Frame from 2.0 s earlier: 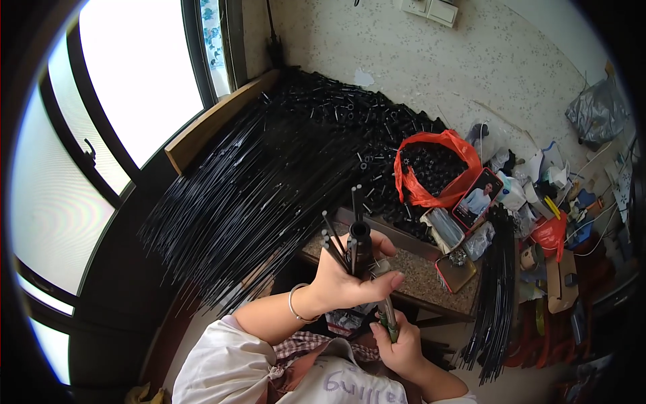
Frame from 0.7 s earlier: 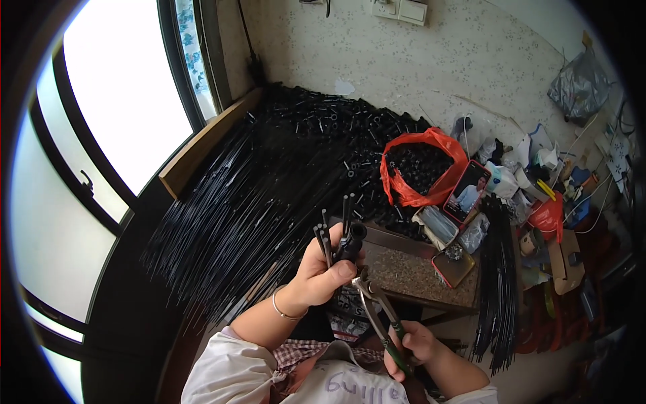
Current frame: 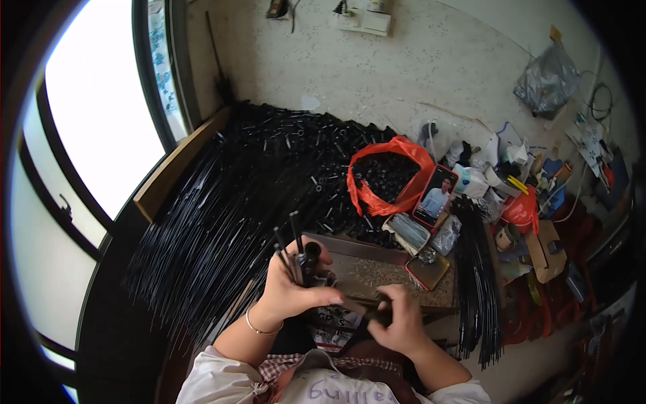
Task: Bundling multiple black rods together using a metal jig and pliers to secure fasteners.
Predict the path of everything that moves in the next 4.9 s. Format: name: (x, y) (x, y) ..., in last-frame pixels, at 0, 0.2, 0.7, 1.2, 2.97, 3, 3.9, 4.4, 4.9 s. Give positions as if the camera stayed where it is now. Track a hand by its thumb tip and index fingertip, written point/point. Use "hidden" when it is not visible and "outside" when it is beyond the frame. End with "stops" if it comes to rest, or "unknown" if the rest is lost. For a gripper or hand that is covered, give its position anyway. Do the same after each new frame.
green-handled metal pliers: (361, 303) (368, 325) (368, 328) (359, 315) (461, 259) (457, 263) (456, 289) (450, 308) (370, 314)
bundle of black rods with plastic hub: (301, 261) (300, 271) (306, 271) (313, 257) (400, 263) (398, 266) (369, 287) (371, 289) (286, 258)
left hand: (349, 310)/(333, 272) (335, 335)/(328, 278) (327, 336)/(328, 274) (350, 314)/(337, 275) (422, 292)/(415, 254) (421, 295)/(413, 255) (397, 321)/(392, 271) (398, 317)/(382, 264) (325, 310)/(327, 249)
right hand: (378, 330)/(384, 304) (365, 368)/(359, 371) (358, 367)/(351, 365) (352, 349)/(344, 335) (420, 271)/(433, 264) (415, 277)/(428, 269) (387, 309)/(399, 302) (381, 306)/(393, 299) (374, 347)/(368, 344)

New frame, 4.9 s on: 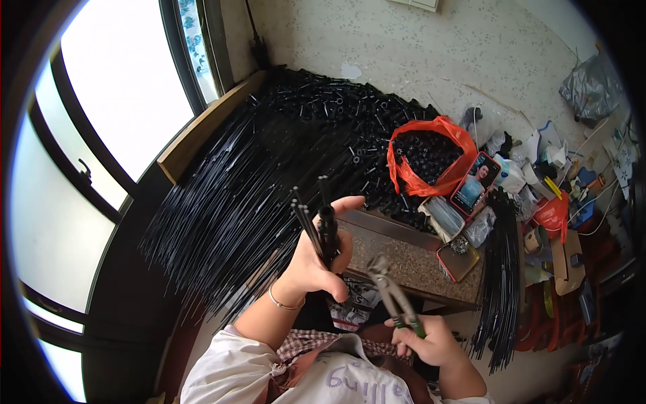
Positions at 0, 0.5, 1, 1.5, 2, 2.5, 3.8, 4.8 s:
green-handled metal pliers: (395, 297) (394, 309) (400, 304) (395, 299) (422, 265) (423, 253) stops
bundle of black rods with plastic hub: (323, 232) (347, 253) (351, 254) (328, 249) (345, 248) (399, 273) (444, 224) (480, 239)
left hand: (367, 297)/(371, 224) (388, 298)/(379, 271) (386, 285)/(372, 271) (383, 297)/(368, 276) (380, 278)/(370, 270) (254, 230)/(273, 247) (457, 234)/(456, 221) (462, 155)/(463, 151)
right hand: (406, 339)/(400, 334) (402, 352)/(382, 326) (401, 347)/(388, 333) (386, 338)/(388, 310) (435, 301)/(448, 290) (470, 310)/(478, 271) (465, 236)/(463, 231) (506, 236)/(500, 233)

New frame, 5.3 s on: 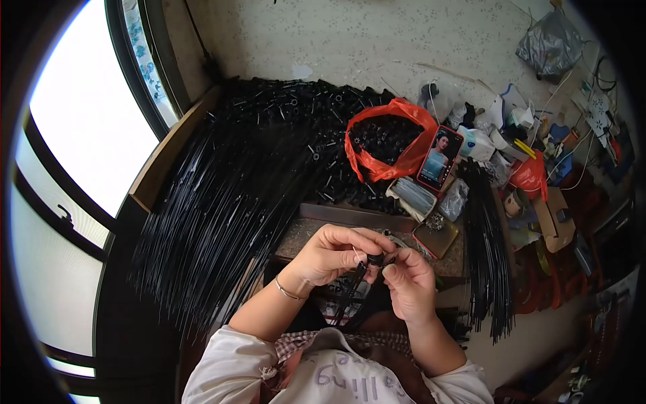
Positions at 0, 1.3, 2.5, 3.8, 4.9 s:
green-handled metal pliers: (398, 240) (398, 240) (398, 240) (370, 305) (377, 295)
bundle of black rods with plastic hub: (355, 285) (379, 258) (389, 254) (314, 268) (303, 264)
small black plastic cap: (376, 260) (382, 251) (389, 250) hidden (303, 259)
left hand: (371, 266)/(380, 257) (379, 269)/(379, 263) (396, 268)/(402, 265) (309, 248)/(346, 237) (353, 310)/(344, 252)
right hand: (396, 280)/(394, 272) (393, 270)/(396, 252) (410, 278)/(418, 271) (395, 341)/(381, 350) (371, 328)/(374, 302)

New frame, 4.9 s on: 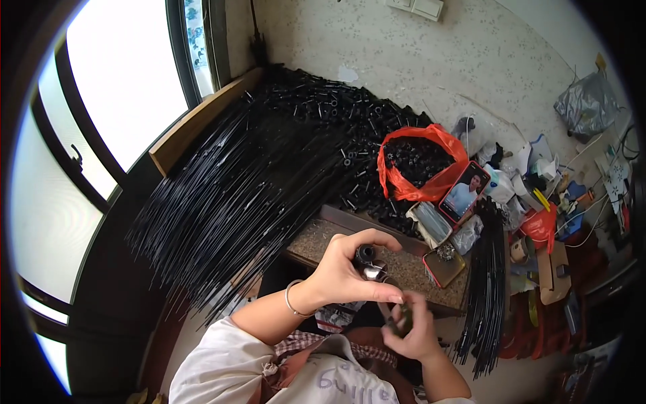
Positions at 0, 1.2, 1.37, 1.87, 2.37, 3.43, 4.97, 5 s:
green-handled metal pliers: (389, 306) (449, 233) (445, 223) (484, 225) (473, 265) (389, 311) (409, 255) (409, 254)
bundle of black rods with plastic hub: (364, 259) (439, 230) (435, 224) (430, 251) (413, 276) (368, 258) (486, 230) (499, 222)
small black plastic cap: (365, 254) (429, 233) (425, 227) (425, 252) (412, 274) (367, 256) (444, 229) (451, 220)
left hand: (408, 311)/(405, 255) (452, 254)/(447, 229) (451, 250)/(446, 226) (450, 277)/(451, 256) (445, 302)/(440, 255) (404, 286)/(398, 265) (463, 259)/(456, 226) (466, 250)/(460, 216)
right hand: (396, 335)/(406, 310) (471, 249)/(478, 243) (468, 244)/(474, 237) (481, 244)/(488, 243) (436, 293)/(444, 279) (400, 337)/(386, 324) (442, 287)/(456, 280) (442, 287)/(457, 276)

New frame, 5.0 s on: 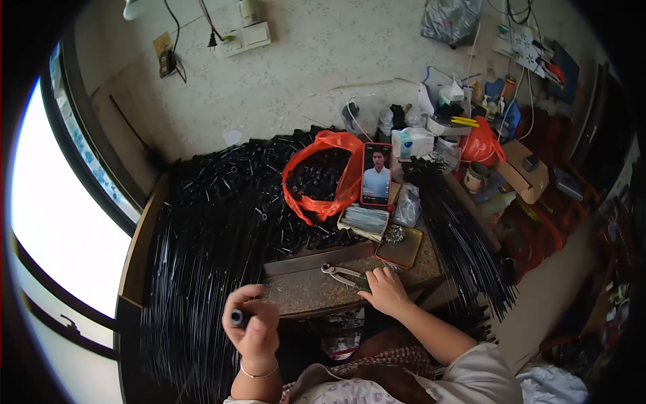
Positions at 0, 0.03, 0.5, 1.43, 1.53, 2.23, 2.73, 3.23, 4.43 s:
green-handled metal pliers: (348, 277) (348, 276) (355, 291) stops
bundle of black rods with plastic hub: (239, 319) (232, 316) (377, 199) (391, 274) hidden hidden hidden hidden hidden
small black plastic cap: (237, 317) (228, 314) (282, 99) hidden hidden hidden hidden hidden hidden
loose bunch of thin black rods: hidden hidden hidden hidden hidden (162, 337) (128, 329) (144, 246) (234, 257)
left hand: (263, 332)/(265, 299) (251, 330)/(254, 295) outside/(185, 396) (215, 322)/(211, 317) (197, 314)/(192, 310) (177, 325)/(175, 329) (146, 318)/(142, 330) (141, 229)/(153, 240) (218, 324)/(216, 326)
right hand: (368, 303)/(380, 289) (369, 303)/(379, 285) (415, 266)/(420, 239) (373, 284)/(374, 274) (342, 304)/(340, 294) (345, 325)/(343, 313) (361, 328)/(360, 316) (365, 337)/(363, 327) (274, 327)/(270, 323)

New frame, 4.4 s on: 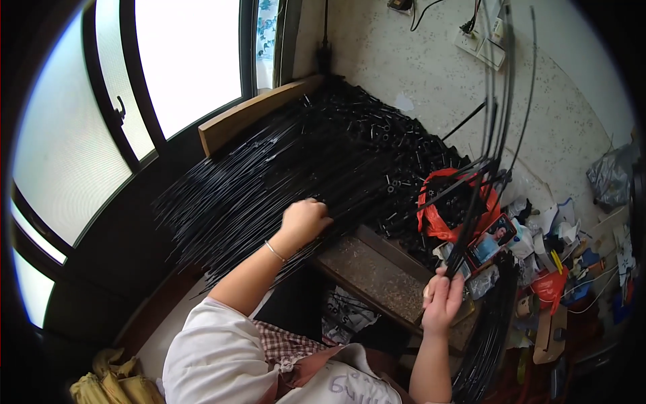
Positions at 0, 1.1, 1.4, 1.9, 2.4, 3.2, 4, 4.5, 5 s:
loose bunch of thin black rods: (474, 207) (455, 214) (444, 190) (415, 124) (442, 215) (410, 263) (406, 254) (419, 245) (432, 256)
left hand: (337, 235)/(328, 234) (473, 237)/(474, 232) (469, 191)/(468, 183) (432, 128)/(435, 126) (460, 245)/(460, 240) (397, 301)/(406, 275) (392, 295)/(403, 294) (408, 291)/(420, 282) (416, 304)/(428, 294)
right hand: (451, 286)/(444, 280) (405, 327)/(414, 315) (429, 335)/(425, 334) (441, 347)/(435, 343) (427, 319)/(427, 310) (491, 254)/(460, 239) (429, 246)/(431, 245) (430, 279)/(415, 269) (443, 287)/(443, 274)

